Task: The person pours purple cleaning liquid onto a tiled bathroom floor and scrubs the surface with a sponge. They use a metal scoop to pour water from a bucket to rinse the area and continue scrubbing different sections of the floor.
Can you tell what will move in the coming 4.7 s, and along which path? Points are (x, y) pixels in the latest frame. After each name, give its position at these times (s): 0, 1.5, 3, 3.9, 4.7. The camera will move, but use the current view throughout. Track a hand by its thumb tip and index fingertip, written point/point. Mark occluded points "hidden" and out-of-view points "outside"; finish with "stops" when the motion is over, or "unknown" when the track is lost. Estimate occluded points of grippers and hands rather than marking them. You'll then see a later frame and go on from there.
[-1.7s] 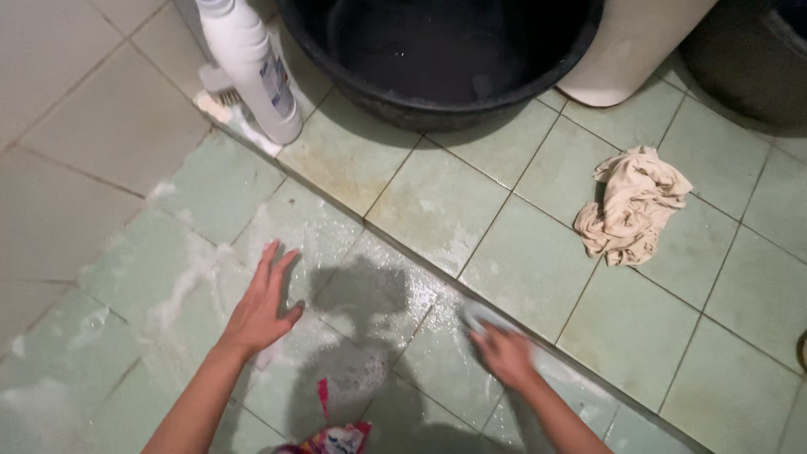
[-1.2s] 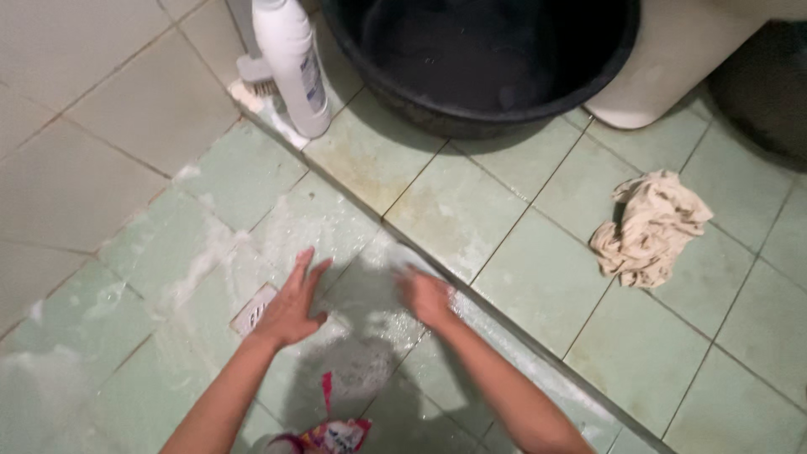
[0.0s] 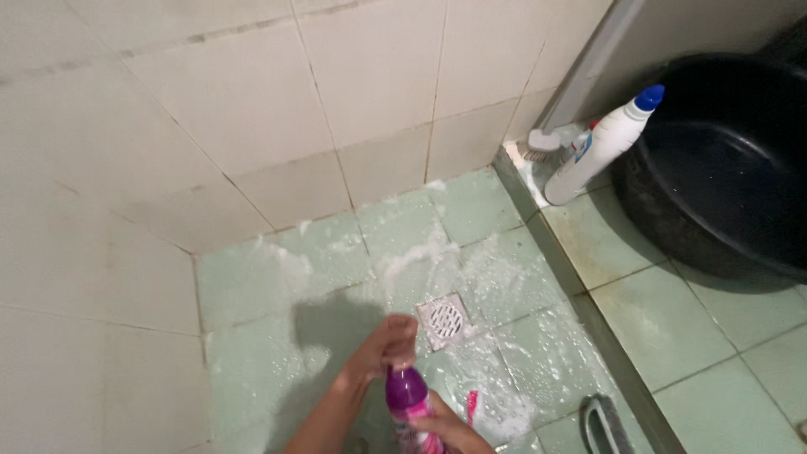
purple cleaner bottle: (412, 410) (377, 335) (677, 362) (607, 403) (568, 371)
left hand: (409, 330)/(400, 340) (251, 315)/(259, 326) (414, 335)/(423, 342) (567, 322)/(572, 326) (517, 345)/(500, 347)
right hand: (409, 422)/(407, 384) (387, 360)/(380, 314) (670, 384)/(703, 352) (595, 433)/(624, 375) (605, 390)/(595, 357)

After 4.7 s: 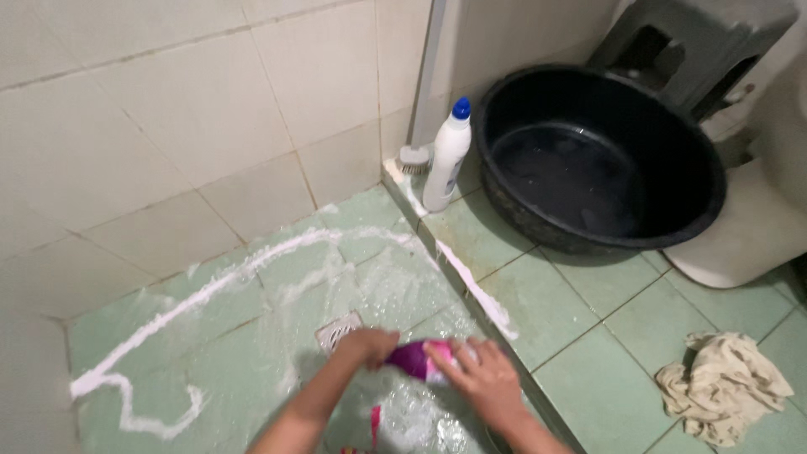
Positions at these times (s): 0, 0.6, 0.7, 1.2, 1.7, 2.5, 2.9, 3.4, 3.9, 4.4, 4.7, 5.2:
grey hand scrub brush: (504, 426) (504, 426) (504, 426) (504, 426) (504, 426) (504, 426) (511, 421) (473, 408) (467, 420) outside outside (593, 416)
purple cleaner bottle: (426, 361) (438, 355) (441, 354) (455, 361) (491, 393) (623, 330) stops
red-orange bottle cap: hidden hidden hidden hidden (466, 333) (667, 319) stops
left hand: (394, 346)/(382, 350) (390, 341)/(388, 341) (400, 328)/(398, 327) (425, 321)/(422, 319) (422, 373)/(425, 371) (356, 354)/(366, 347) (359, 353)/(363, 345) (354, 350)/(360, 343) (371, 359)/(381, 355) (375, 354)/(389, 343) (400, 351)/(415, 340) (417, 350)/(435, 336)
right hand: (451, 372)/(427, 343) (455, 382)/(446, 337) (452, 386)/(450, 334) (450, 388)/(471, 337) (493, 419)/(496, 381) outside/(489, 441) (496, 440)/(503, 429) (488, 417)/(485, 406) (463, 432)/(457, 430) outside outside (595, 410)/(608, 417)

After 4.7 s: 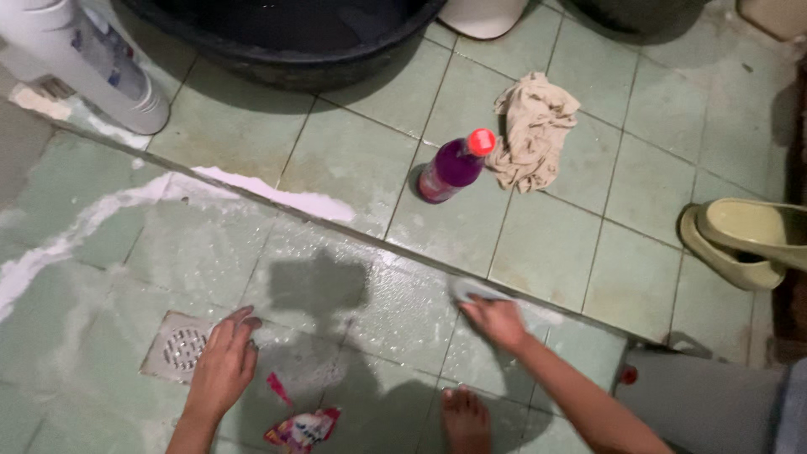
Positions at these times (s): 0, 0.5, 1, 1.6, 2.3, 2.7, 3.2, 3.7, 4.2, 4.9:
grey hand scrub brush: (479, 294) (474, 247) (443, 258) (487, 272) (541, 251) (506, 261) (431, 237) (237, 191) (287, 196) (215, 194)
left hand: (248, 349)/(255, 325) (265, 334)/(274, 305) (248, 297)/(257, 266) (289, 274)/(300, 248) (291, 271)/(304, 251) (312, 254)/(323, 237) (297, 288)/(305, 270) (291, 339)/(286, 306) (240, 295)/(219, 275) (242, 297)/(229, 281)
right hand: (464, 309)/(469, 296) (464, 255)/(477, 249) (442, 266)/(471, 260) (476, 279)/(499, 276) (517, 252)/(544, 257) (498, 271)/(517, 271) (415, 241)/(441, 234) (224, 209)/(250, 186) (270, 209)/(298, 195) (200, 209)/(235, 190)

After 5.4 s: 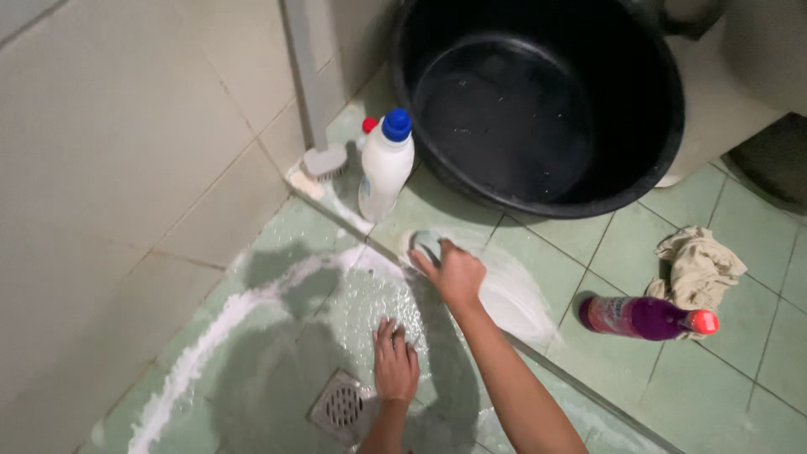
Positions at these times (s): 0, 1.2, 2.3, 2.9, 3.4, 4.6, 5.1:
grey hand scrub brush: (429, 247) (420, 237) (597, 349) (563, 265) (556, 302) (429, 262) (494, 293)
left hand: (409, 350)/(401, 332) (406, 349)/(402, 330) (413, 347)/(405, 331) (413, 344)/(402, 329) (411, 350)/(399, 332) (421, 356)/(411, 336) (427, 357)/(412, 336)
right hand: (424, 258)/(450, 250) (405, 240)/(430, 237) (583, 342)/(615, 349) (548, 269)/(565, 272) (540, 308)/(560, 319) (422, 275)/(433, 246) (486, 304)/(496, 278)

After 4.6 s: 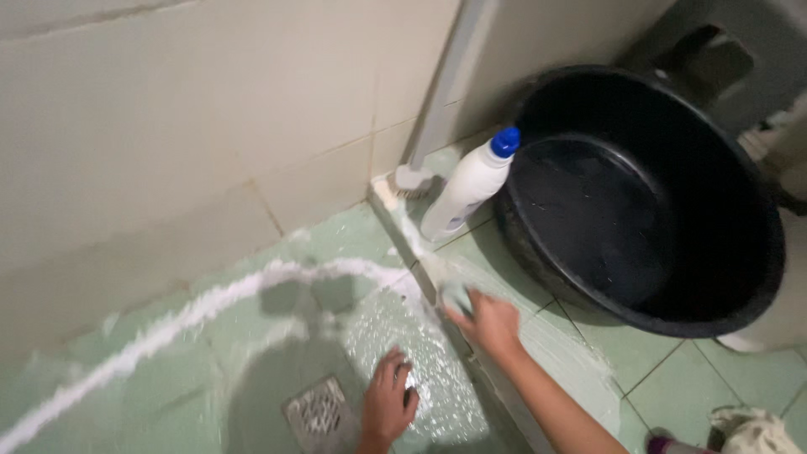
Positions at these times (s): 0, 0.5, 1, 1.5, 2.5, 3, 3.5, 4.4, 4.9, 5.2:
grey hand scrub brush: (456, 300) (505, 359) (435, 280) (443, 314) (337, 410) (313, 394) outside (314, 280) (406, 261) (410, 300)
translucent olive water scoop: hidden hidden hidden hidden hidden outside outside (34, 429) stops
left hand: (410, 388)/(409, 365) (415, 392)/(410, 364) (436, 435)/(440, 413) (183, 453)/(195, 422) outside outside outside/(198, 450) (245, 367)/(233, 335) (238, 375)/(226, 330) (240, 382)/(224, 328)
right hand: (445, 309)/(465, 287) (493, 365)/(512, 345) (428, 293)/(449, 284) (440, 331)/(453, 312) (347, 419)/(356, 397) (306, 418)/(306, 388) outside (302, 279)/(334, 270) (395, 275)/(416, 270) (404, 318)/(413, 314)

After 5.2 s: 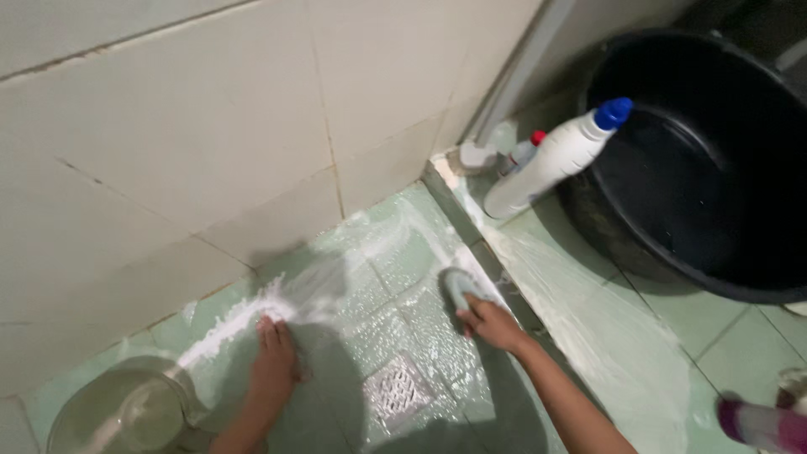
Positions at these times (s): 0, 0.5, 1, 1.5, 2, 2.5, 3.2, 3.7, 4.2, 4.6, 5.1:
grey hand scrub brush: (462, 290) (473, 278) (433, 214) (495, 301) (409, 198) (393, 215) (377, 320) (397, 348) (352, 437) (380, 392) (525, 352)
left hand: (296, 374)/(278, 322) (375, 374)/(345, 306) (373, 370)/(352, 299) (382, 370)/(351, 301) (375, 372)/(350, 304) (377, 371)/(352, 302) (332, 351)/(333, 300) (265, 349)/(264, 300) (271, 342)/(267, 294) (283, 355)/(283, 307) (295, 361)/(306, 311)
right hand: (459, 309)/(464, 304) (465, 286)/(473, 290) (426, 216)/(434, 222) (491, 306)/(495, 309) (403, 194)/(399, 209) (385, 220)/(386, 218) (394, 314)/(396, 330) (393, 345)/(396, 355) (357, 429)/(359, 424) (381, 393)/(382, 394) (523, 361)/(531, 354)

